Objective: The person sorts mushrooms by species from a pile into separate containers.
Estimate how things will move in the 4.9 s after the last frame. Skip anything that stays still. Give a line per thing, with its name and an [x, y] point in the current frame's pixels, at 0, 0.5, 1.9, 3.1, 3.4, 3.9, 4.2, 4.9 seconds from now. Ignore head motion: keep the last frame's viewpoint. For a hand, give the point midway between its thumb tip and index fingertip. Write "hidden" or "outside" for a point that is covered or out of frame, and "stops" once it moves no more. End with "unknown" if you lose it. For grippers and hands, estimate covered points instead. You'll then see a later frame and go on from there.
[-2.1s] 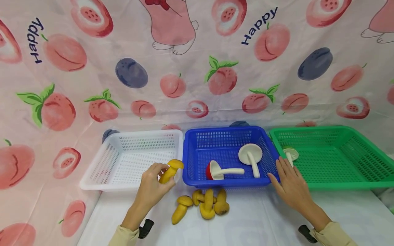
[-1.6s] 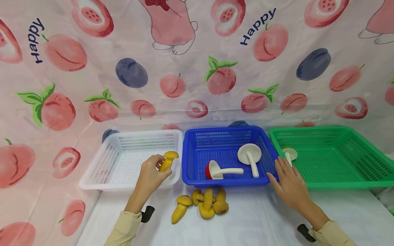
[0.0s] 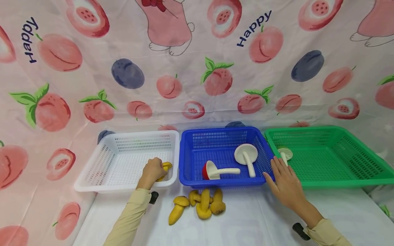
left hand: [165, 172] [168, 171] [165, 182] [172, 204] [175, 208] [179, 211] [179, 211] [175, 207]

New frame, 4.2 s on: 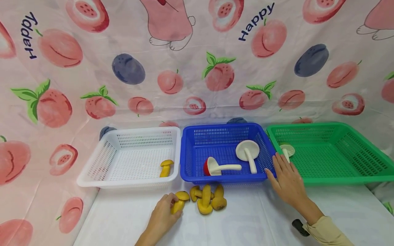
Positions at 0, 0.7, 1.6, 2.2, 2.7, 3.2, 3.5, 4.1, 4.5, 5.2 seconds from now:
yellow toy mushroom: [179, 204] [176, 200] [174, 197] [169, 187] [164, 180] [157, 170] [156, 167] [155, 162] stops
left hand: [181, 207] [177, 203] [176, 199] [170, 191] [165, 183] [159, 174] [158, 170] [157, 165] [156, 163] [154, 164]

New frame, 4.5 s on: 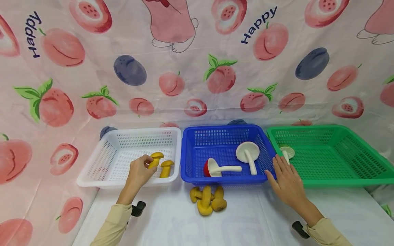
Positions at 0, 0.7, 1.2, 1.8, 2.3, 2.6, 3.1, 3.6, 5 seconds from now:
left hand: [156, 164] [155, 164] [154, 166] [155, 168] [161, 162] [163, 162] [169, 167] [176, 174] [196, 197]

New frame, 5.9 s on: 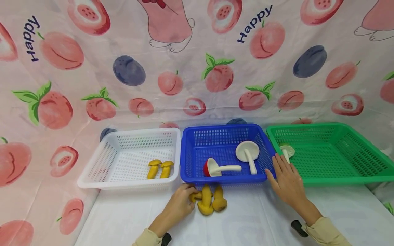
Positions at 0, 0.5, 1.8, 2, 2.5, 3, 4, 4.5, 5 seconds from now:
yellow toy mushroom: [197, 196] [192, 197] [176, 186] [172, 183] [160, 173] [150, 169] [137, 168] [134, 171] [134, 175]
left hand: [196, 198] [188, 199] [170, 191] [167, 187] [155, 177] [146, 173] [134, 169] [131, 171] [131, 172]

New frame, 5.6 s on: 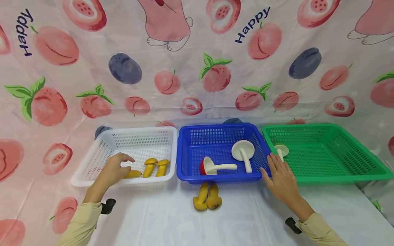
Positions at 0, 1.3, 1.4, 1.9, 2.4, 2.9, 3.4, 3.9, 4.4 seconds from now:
yellow toy mushroom: [202, 197] [202, 197] [202, 197] [202, 197] [202, 197] [202, 197] [202, 196] [200, 197] [193, 197]
left hand: [134, 165] [162, 182] [164, 184] [175, 192] [185, 195] [197, 198] [205, 200] [202, 202] [196, 202]

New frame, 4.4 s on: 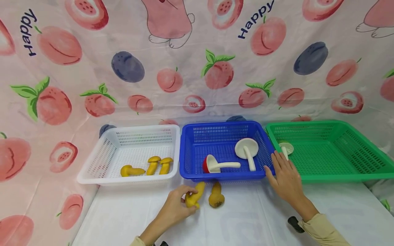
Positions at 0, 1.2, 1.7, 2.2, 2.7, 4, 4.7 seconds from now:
yellow toy mushroom: [196, 195] [179, 188] [171, 175] [162, 165] [154, 156] [142, 153] [142, 158]
left hand: [198, 200] [182, 193] [172, 181] [164, 170] [156, 161] [147, 155] [147, 159]

